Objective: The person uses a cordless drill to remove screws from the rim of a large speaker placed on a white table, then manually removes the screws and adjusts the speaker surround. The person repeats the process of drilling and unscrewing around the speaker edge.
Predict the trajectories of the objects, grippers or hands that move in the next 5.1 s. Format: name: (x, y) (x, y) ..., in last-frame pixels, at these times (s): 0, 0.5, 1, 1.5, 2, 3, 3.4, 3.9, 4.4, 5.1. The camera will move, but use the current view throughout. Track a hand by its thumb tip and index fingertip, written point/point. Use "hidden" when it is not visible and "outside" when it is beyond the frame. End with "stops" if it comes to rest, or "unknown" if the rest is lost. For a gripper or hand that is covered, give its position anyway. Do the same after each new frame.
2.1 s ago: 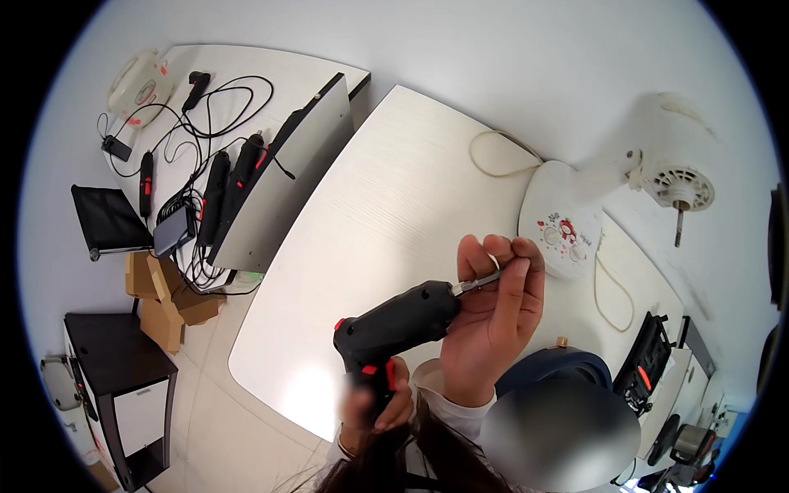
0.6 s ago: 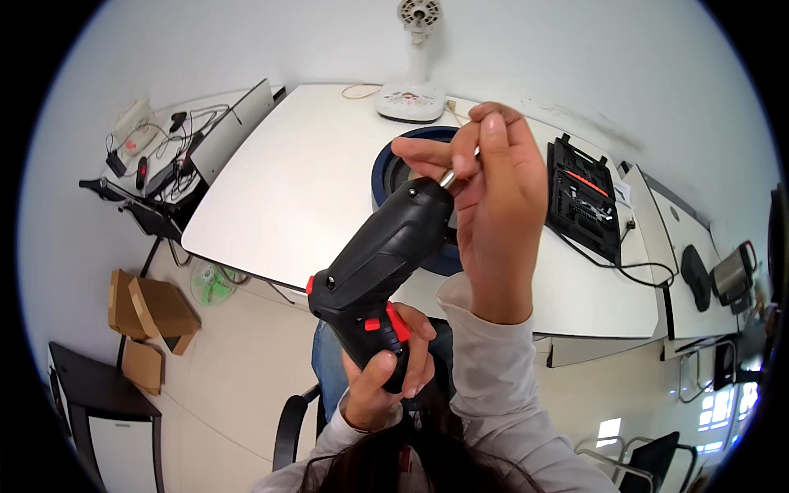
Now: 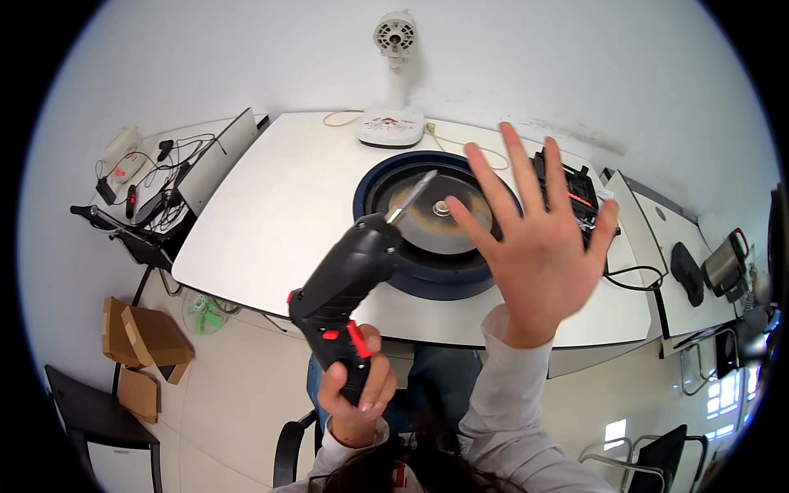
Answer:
black and red cordless drill: (343, 277) (371, 277) (363, 266) (481, 315) (473, 293) (585, 274) (581, 271) (562, 260) stops
left hand: (320, 368)/(358, 327) (350, 354)/(389, 325) (342, 340)/(378, 309) (476, 372)/(450, 297) (482, 359)/(442, 303) (393, 304)/(393, 266) stops
right hand: (611, 200)/(549, 131) (511, 243)/(523, 175) (513, 253)/(570, 184) (547, 254)/(514, 248) (507, 312)/(479, 271) (631, 297)/(608, 276) (628, 276)/(610, 266) (607, 271)/(585, 249) (600, 271)/(581, 229) (604, 265)/(578, 244)

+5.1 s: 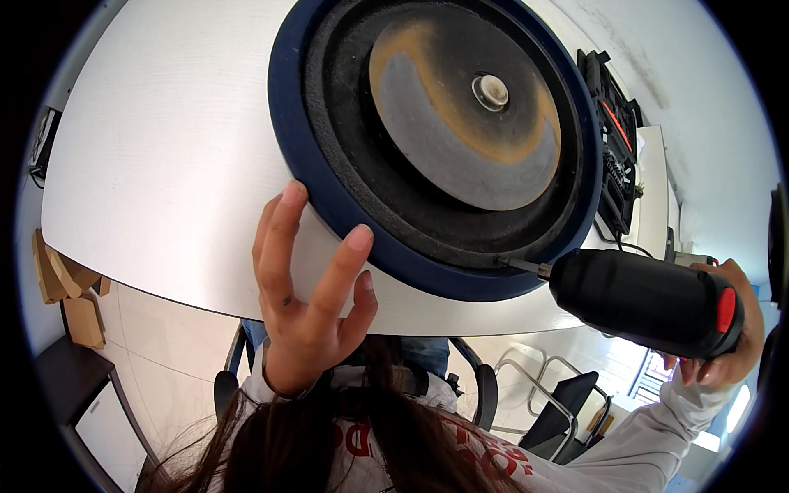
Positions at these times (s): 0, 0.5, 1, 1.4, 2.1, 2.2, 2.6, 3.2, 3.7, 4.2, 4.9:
black and red cordless drill: (646, 302) (647, 307) (645, 304) (645, 307) (649, 315) (652, 305) (690, 263) (687, 121) (660, 96) (656, 89) (654, 75)
right hand: (691, 407)/(675, 304) (688, 422)/(671, 322) (681, 413)/(685, 302) (672, 411)/(683, 307) (687, 391)/(674, 301) (695, 384)/(679, 286) (722, 337)/(697, 270) (737, 153)/(699, 133) (709, 107)/(674, 100) (703, 93)/(674, 101) (692, 66)/(679, 102)

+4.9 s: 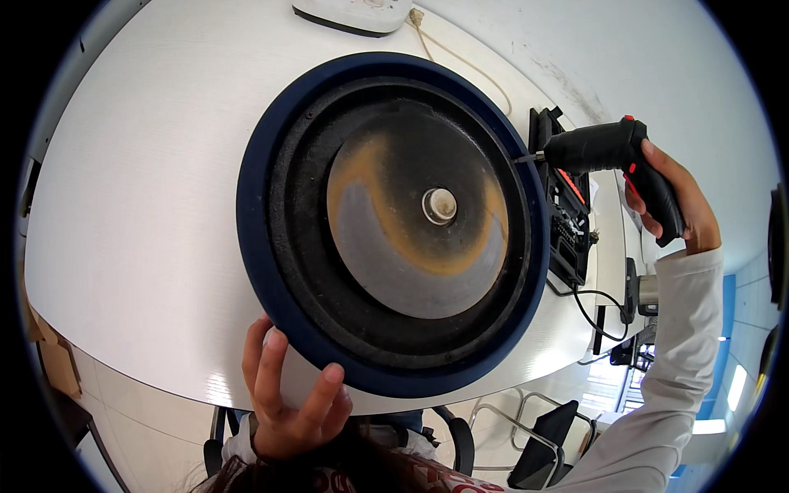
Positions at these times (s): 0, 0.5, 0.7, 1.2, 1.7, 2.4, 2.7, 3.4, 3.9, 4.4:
black and red cordless drill: (604, 147) (604, 146) (605, 146) (604, 147) (596, 149) (603, 130) (600, 126) (614, 112) (631, 135) (617, 131)
left hand: (325, 385)/(339, 367) (323, 386)/(339, 368) (325, 386)/(336, 365) (324, 385)/(337, 365) (328, 381)/(345, 362) (338, 199)/(464, 23) outside (622, 68)/(601, 38) (641, 134)/(630, 94) (598, 138)/(629, 117)
right hand: (645, 132)/(629, 167) (645, 135)/(621, 149) (642, 140)/(618, 140) (641, 178)/(612, 136) (642, 173)/(605, 139) (606, 95)/(566, 82) (607, 87)/(568, 75) (645, 66)/(615, 38) (615, 133)/(636, 87) (619, 135)/(642, 120)

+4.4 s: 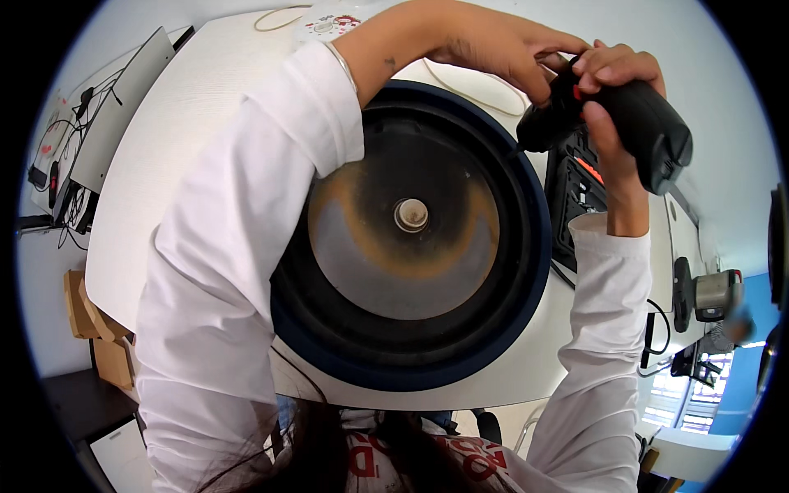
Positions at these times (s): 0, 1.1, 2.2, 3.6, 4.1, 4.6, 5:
black and red cordless drill: (586, 101) (605, 105) (575, 105) (615, 109) (494, 29) (361, 41) (345, 43)
left hand: (558, 114)/(610, 83) (596, 144)/(577, 84) (562, 164)/(568, 120) (581, 164)/(564, 111) (307, 88)/(318, 75) (273, 160)/(307, 128) (273, 160)/(310, 128)
right hand: (584, 104)/(605, 78) (667, 149)/(669, 120) (592, 46)/(599, 2) (629, 143)/(595, 55) (521, 31)/outside (382, 14)/outside (368, 21)/outside

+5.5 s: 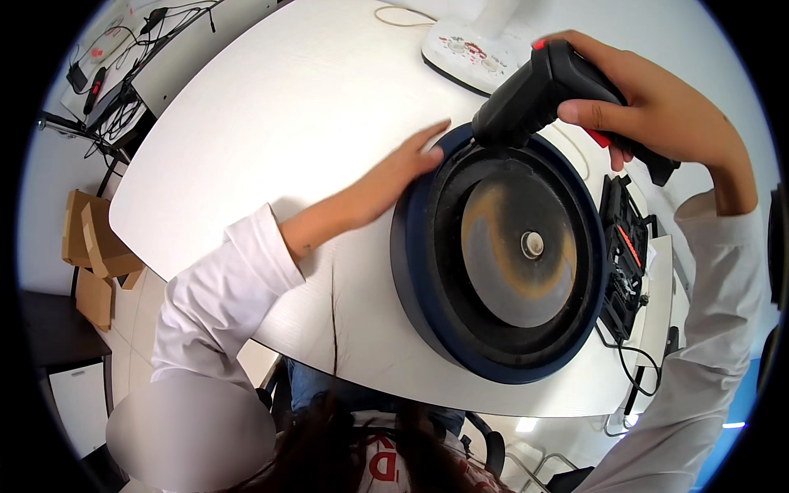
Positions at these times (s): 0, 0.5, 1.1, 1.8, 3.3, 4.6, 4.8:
black and red cordless drill: (533, 90) (531, 88) (518, 88) (527, 92) (510, 80) (507, 84) (526, 88)
left hand: (440, 142)/(447, 120) (499, 61)/(537, 104) (521, 58)/(524, 119) (504, 57)/(533, 107) (461, 151)/(475, 146) (459, 145)/(445, 143) (471, 150)/(449, 141)
right hand: (564, 119)/(540, 69) (581, 111)/(541, 58) (555, 83)/(526, 51) (595, 19)/(623, 47) (550, 32)/(559, 30) outside (523, 18)/outside

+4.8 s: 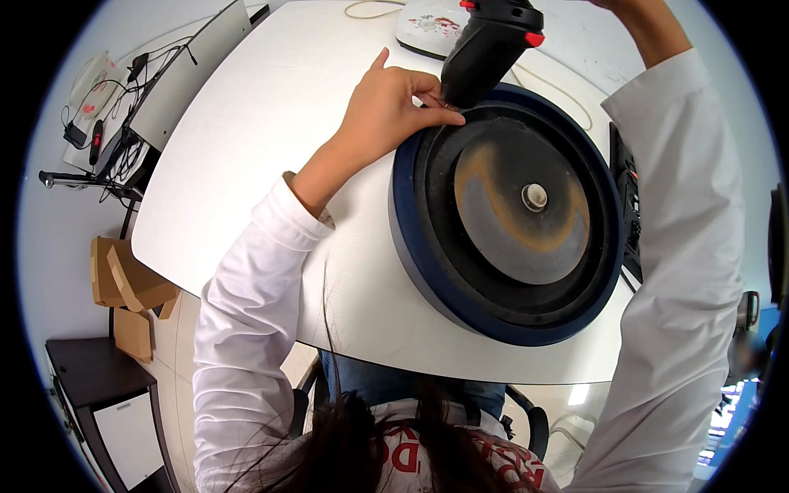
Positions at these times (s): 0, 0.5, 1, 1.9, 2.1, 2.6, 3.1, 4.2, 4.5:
black and red cordless drill: (489, 44) (484, 50) (482, 56) (480, 46) (492, 45) (477, 36) (505, 63) (485, 31) (464, 41)
left hand: (457, 119)/(432, 115) (440, 122)/(453, 117) (440, 119)/(440, 126) (412, 31)/(439, 22) outside outside (520, 6)/(530, 52) (512, 99)/(499, 25) (496, 113)/(487, 42)
right hand: outside outside (442, 11)/outside outside (532, 31)/outside (540, 60)/(512, 36) (547, 68)/(553, 62) outside (508, 69)/(453, 25)

